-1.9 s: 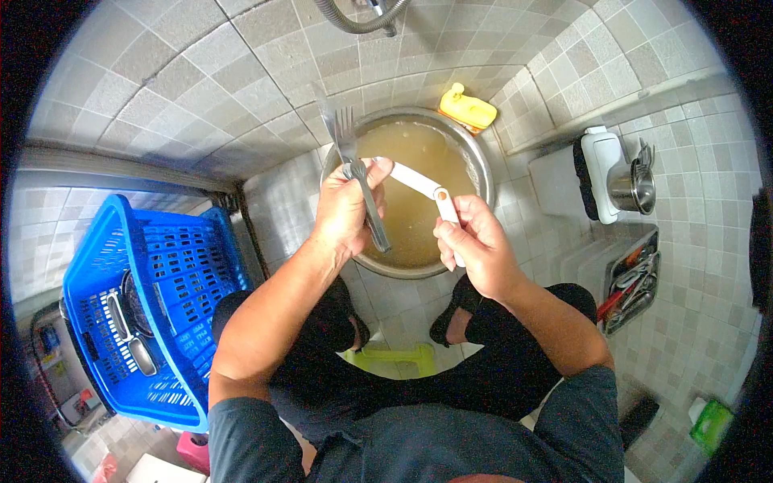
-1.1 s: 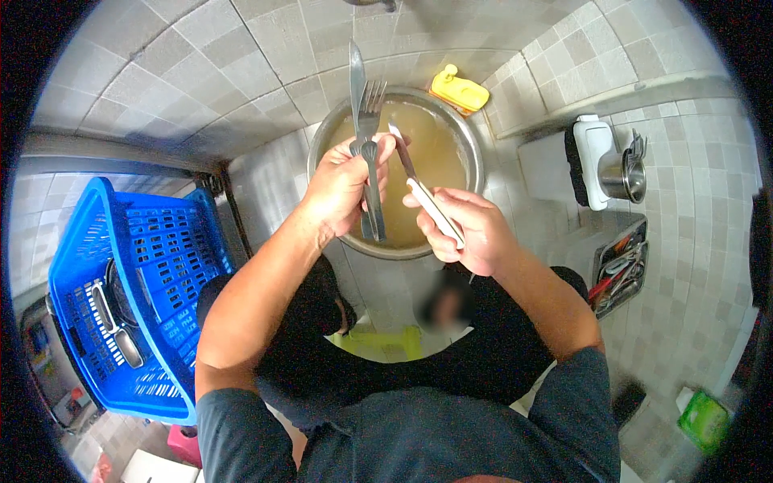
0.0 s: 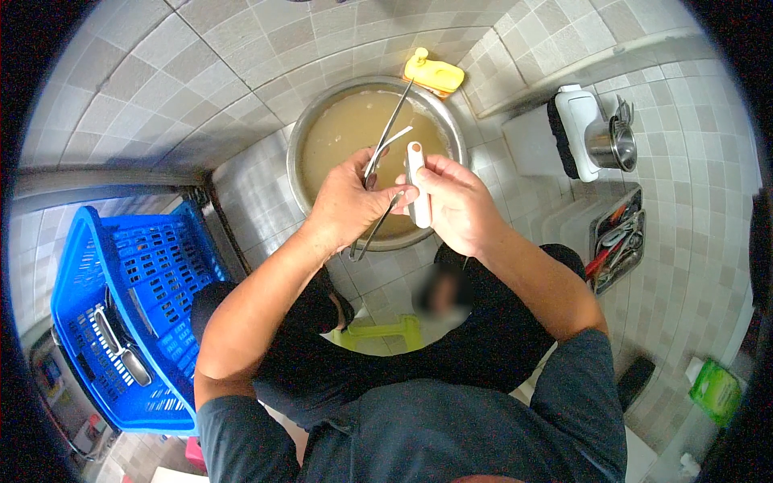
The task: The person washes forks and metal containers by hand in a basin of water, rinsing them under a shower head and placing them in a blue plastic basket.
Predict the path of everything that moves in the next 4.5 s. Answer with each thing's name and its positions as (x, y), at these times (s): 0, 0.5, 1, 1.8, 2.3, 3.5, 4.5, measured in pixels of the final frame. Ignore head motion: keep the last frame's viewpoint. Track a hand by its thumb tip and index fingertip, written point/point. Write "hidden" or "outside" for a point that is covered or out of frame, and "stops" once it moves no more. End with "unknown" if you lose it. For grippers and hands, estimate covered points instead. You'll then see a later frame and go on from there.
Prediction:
white folding knife: (418, 185) (447, 161) (436, 172) (445, 170) (390, 204) (398, 187) (417, 170)
steel fork and table knife: (373, 163) (336, 155) (347, 163) (338, 148) (304, 146) (319, 144) (343, 142)
small steel tongs: (377, 225) (357, 207) (370, 214) (362, 201) (338, 192) (339, 193) (369, 193)
left hand: (408, 193)/(384, 154) (376, 154)/(364, 146) (387, 170)/(377, 156) (374, 146)/(370, 143) (337, 131)/(342, 140) (349, 141)/(349, 137) (376, 134)/(372, 141)
right hand: (424, 167)/(409, 167) (451, 142)/(423, 144) (435, 189)/(414, 172) (449, 156)/(426, 149) (395, 195)/(398, 190) (386, 190)/(390, 188) (429, 166)/(424, 165)

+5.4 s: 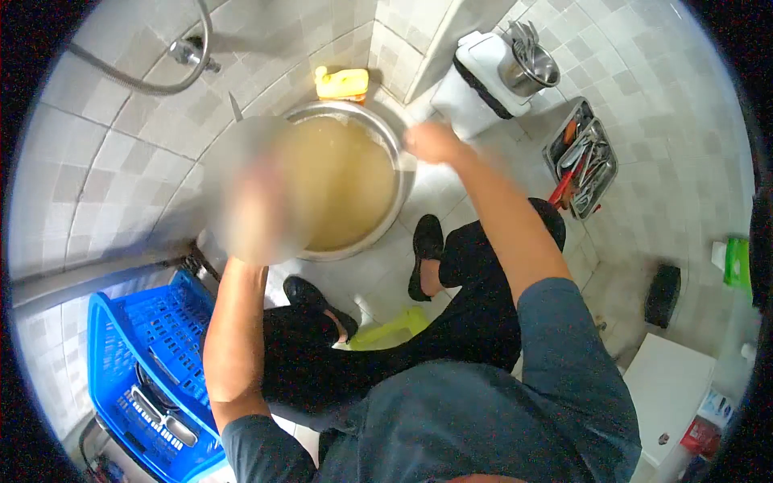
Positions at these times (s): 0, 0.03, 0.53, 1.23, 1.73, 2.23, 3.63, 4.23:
white folding knife: (420, 127) (422, 125) (391, 138) (482, 114) (546, 66) (532, 71) hidden hidden
steel fork and table knife: (249, 157) (246, 158) (249, 159) (251, 166) (269, 170) (268, 173) (235, 179) (247, 170)
small steel tongs: hidden hidden hidden hidden (297, 205) hidden (333, 169) (351, 142)
left hand: (277, 162)/(276, 162) (274, 161)/(274, 161) (271, 163)/(271, 160) (275, 160)/(275, 160) (289, 160)/(290, 162) (290, 178)/(285, 175) (258, 159)/(259, 173) (273, 162)/(272, 170)
right hand: (415, 145)/(415, 143) (411, 144)/(411, 142) (410, 131)/(405, 132) (507, 109)/(502, 110) (556, 64)/(559, 65) (542, 63)/(547, 65) (349, 171)/(352, 177) (372, 159)/(358, 164)

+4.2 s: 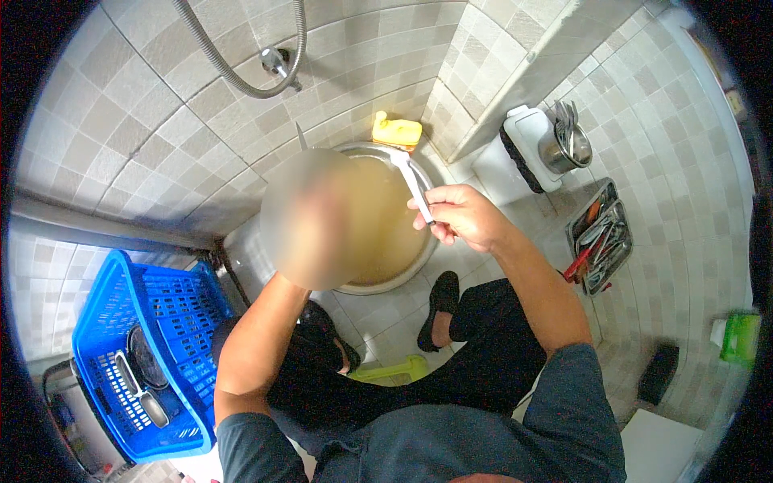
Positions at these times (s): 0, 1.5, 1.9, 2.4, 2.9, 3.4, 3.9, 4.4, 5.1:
steel fork and table knife: (314, 187) (323, 197) (342, 207) (336, 199) (352, 196) (338, 208) (339, 210) (342, 210) (337, 232)
small steel tongs: (414, 190) (578, 151) hidden hidden hidden hidden hidden hidden hidden
left hand: (340, 187)/(337, 195) (339, 193)/(336, 200) (336, 194)/(345, 199) (338, 189)/(358, 184) (357, 195)/(378, 199) (320, 172)/(339, 177) (279, 162)/(296, 175) (348, 191)/(353, 189) (316, 176)/(326, 190)
right hand: (429, 209)/(416, 210) (590, 140)/(593, 144) (549, 140)/(549, 145) (360, 243)/(361, 251) (364, 224)/(357, 232) (363, 245)/(354, 249) (372, 234)/(365, 239) (366, 235)/(357, 246) (356, 255)/(356, 272)

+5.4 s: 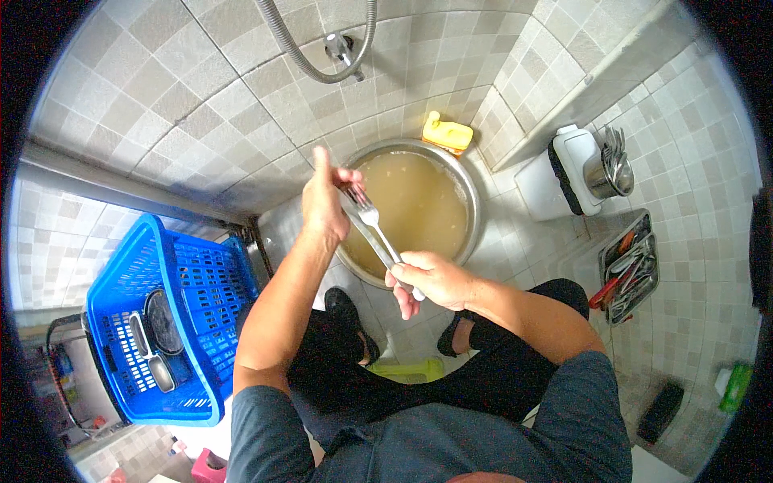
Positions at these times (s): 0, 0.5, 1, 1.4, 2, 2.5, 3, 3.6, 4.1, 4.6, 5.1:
steel fork and table knife: (377, 238) (394, 204) (365, 162) (356, 163) (368, 137) (367, 137) (377, 134) (369, 158) (395, 172) (419, 169) (456, 159)
left hand: (318, 153)/(349, 171) (404, 198)/(412, 200) (361, 133)/(378, 135) (370, 122)/(366, 131) (370, 96)/(377, 111) (371, 95)/(378, 103) (377, 89)/(384, 103) (361, 122)/(374, 123) (395, 132)/(408, 134) (425, 170)/(433, 159) (384, 134)/(383, 129)
right hand: (397, 266)/(392, 283) (410, 239)/(411, 233) (389, 127)/(393, 116) (349, 81)/(352, 79) (353, 72)/(358, 68) (359, 60)/(361, 60) (361, 60)/(364, 62) (381, 144)/(393, 148) (395, 196)/(395, 196) (410, 189)/(410, 186) (449, 160)/(452, 161)

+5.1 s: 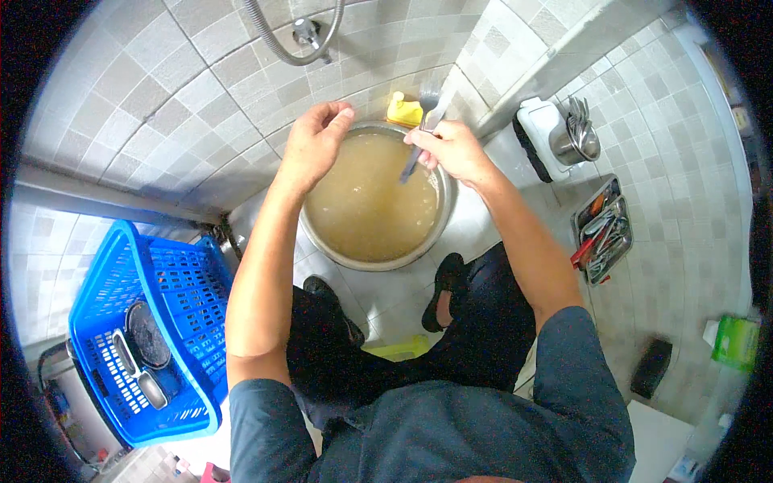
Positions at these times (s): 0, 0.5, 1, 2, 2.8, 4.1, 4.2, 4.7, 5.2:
steel fork and table knife: (425, 133) (462, 116) (601, 119) (574, 123) hidden hidden hidden hidden hidden
left hand: (355, 112)/(352, 109) (348, 121)/(348, 122) (360, 128)/(359, 132) (371, 144)/(366, 145) (359, 204)/(355, 188) (359, 234)/(351, 238) (360, 236)/(354, 242) (354, 210)/(350, 214) (355, 216)/(348, 214)
right hand: (418, 134)/(421, 135) (451, 129)/(454, 136) (592, 113)/(587, 127) (578, 127)/(578, 133) (395, 198)/(391, 177) (379, 240)/(383, 240) (374, 242)/(377, 242) (358, 219)/(357, 219) (387, 211)/(389, 212)

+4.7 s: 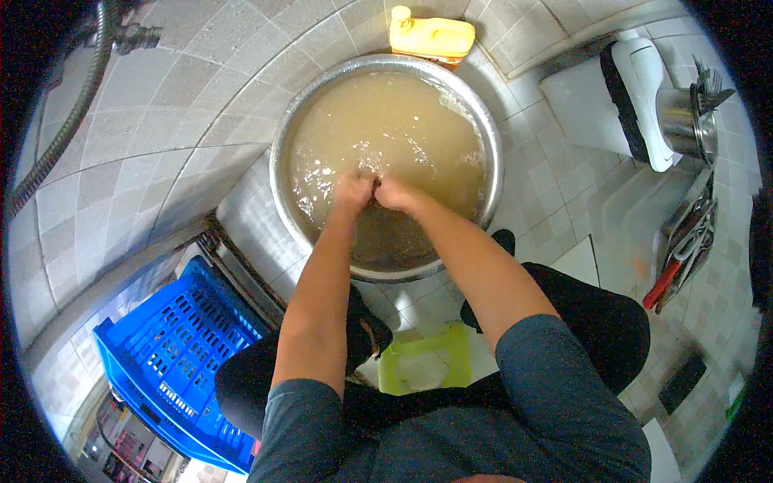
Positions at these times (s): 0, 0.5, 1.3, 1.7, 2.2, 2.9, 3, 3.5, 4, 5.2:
left hand: (375, 176)/(371, 177) (379, 177)/(372, 172) (386, 226)/(378, 189) (328, 230)/(318, 200) (316, 235)/(300, 207) (407, 243)/(400, 227) (394, 264)/(389, 230) (387, 330)/(329, 280) (79, 377)/(71, 360) (203, 371)/(207, 362)
right hand: (381, 188)/(381, 186) (421, 172)/(424, 171) (421, 227)/(414, 212) (371, 243)/(371, 217) (362, 255)/(371, 219) (416, 232)/(432, 203) (420, 233)/(418, 198) (420, 229)/(418, 232) (440, 226)/(444, 215) (477, 233)/(481, 238)

